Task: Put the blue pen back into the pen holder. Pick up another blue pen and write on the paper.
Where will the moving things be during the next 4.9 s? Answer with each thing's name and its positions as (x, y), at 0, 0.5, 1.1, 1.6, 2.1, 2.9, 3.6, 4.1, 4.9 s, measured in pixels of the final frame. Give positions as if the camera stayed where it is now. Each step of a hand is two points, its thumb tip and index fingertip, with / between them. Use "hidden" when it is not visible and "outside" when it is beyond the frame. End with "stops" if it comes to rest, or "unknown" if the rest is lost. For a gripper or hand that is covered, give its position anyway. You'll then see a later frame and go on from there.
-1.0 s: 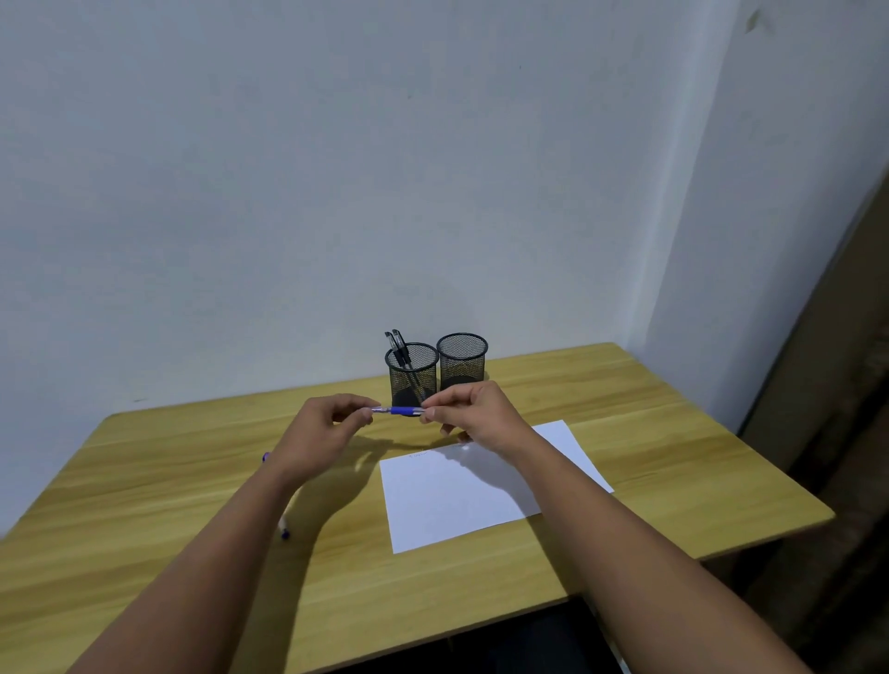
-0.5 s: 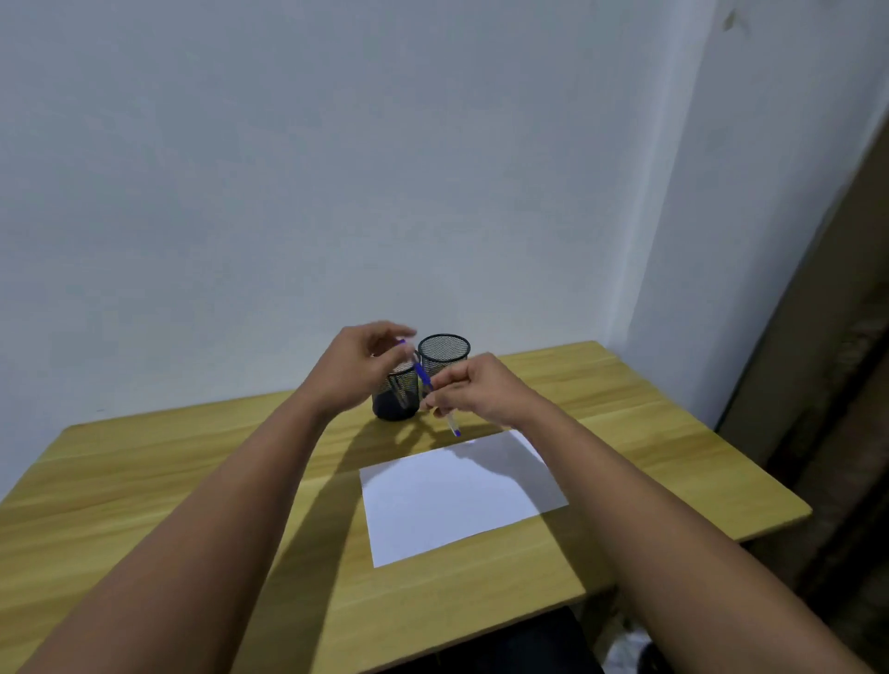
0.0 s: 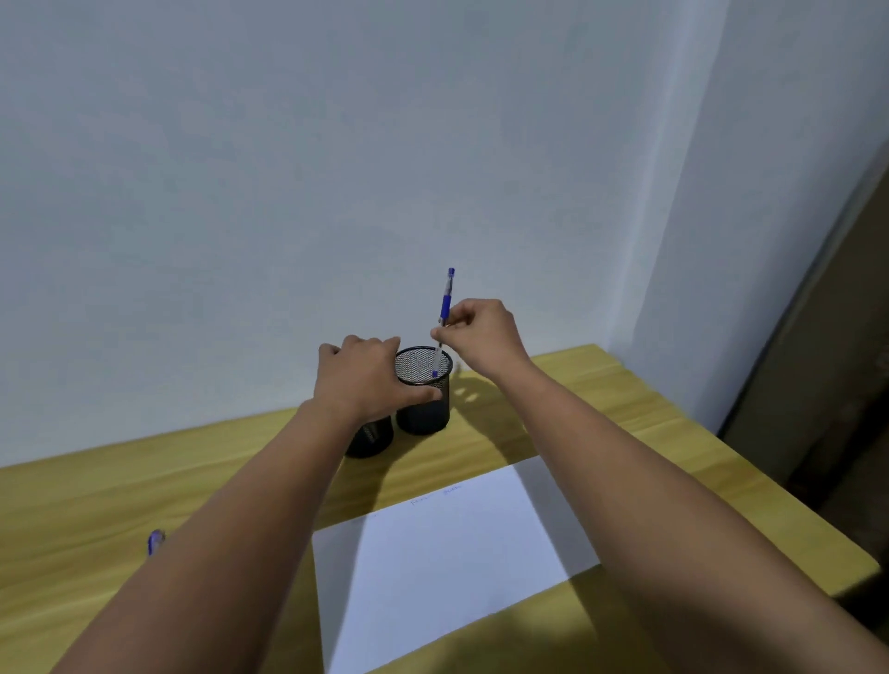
blue pen: (443, 322) (430, 370) stops
blue pen: (154, 548) (154, 548) (154, 548) (180, 585) (312, 404) (527, 394) (516, 454) (510, 454) (507, 454)
blue pen cap: (156, 539) (156, 539) hidden hidden hidden (258, 512) (255, 529) stops
left hand: (439, 392)/(393, 368) (443, 390)/(408, 373) (229, 474)/(233, 450) (138, 567)/(159, 558) (267, 462)/(273, 470) (241, 523)/(248, 513) (355, 577)/(354, 520) stops
right hand: (435, 333)/(444, 331) (435, 350)/(439, 338) (297, 448)/(305, 460) (179, 604)/(200, 583) (292, 406)/(279, 429) (497, 387)/(497, 403) (469, 447)/(488, 479) (467, 455)/(494, 485) (467, 460)/(491, 487)

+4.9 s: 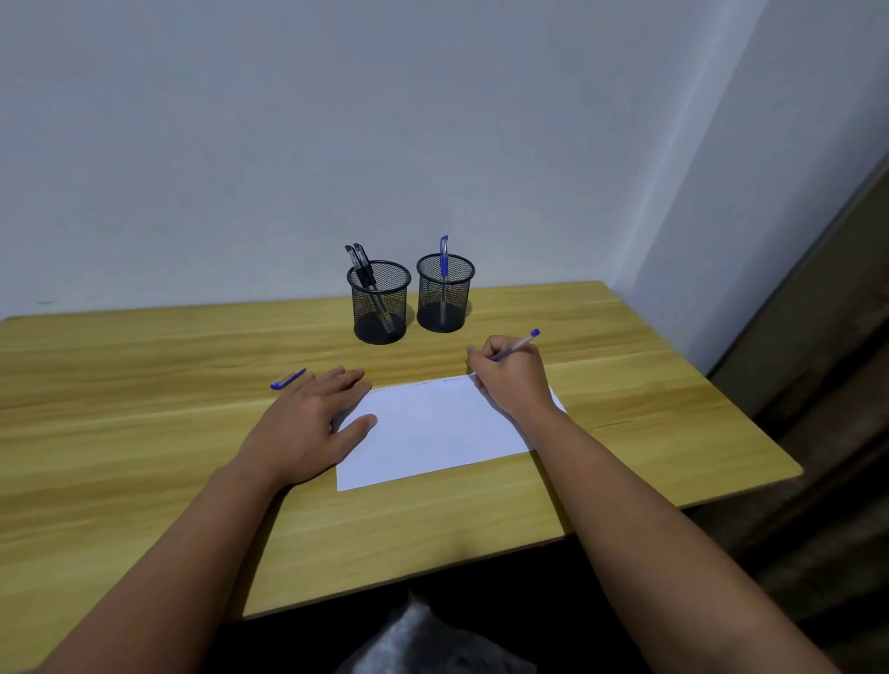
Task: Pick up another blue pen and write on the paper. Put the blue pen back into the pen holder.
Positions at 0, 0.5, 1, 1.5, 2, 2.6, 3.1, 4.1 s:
blue pen: (506, 353) (506, 352) (507, 352) (506, 351) (533, 334) (425, 336) (386, 351) (468, 232)
blue pen cap: (288, 379) (288, 379) (288, 379) (288, 379) (288, 379) (300, 369) (326, 354) (472, 196)
left hand: (368, 418)/(370, 384) (369, 418)/(370, 384) (368, 419)/(371, 384) (369, 418)/(370, 383) (364, 412)/(360, 367) (290, 373)/(295, 371) (308, 351)/(324, 350) (462, 286)/(424, 269)
right hand: (470, 353)/(487, 378) (478, 355)/(495, 376) (481, 351)/(498, 374) (488, 352)/(504, 370) (491, 318)/(506, 341) (422, 328)/(413, 335) (393, 353)/(391, 350) (459, 241)/(467, 243)

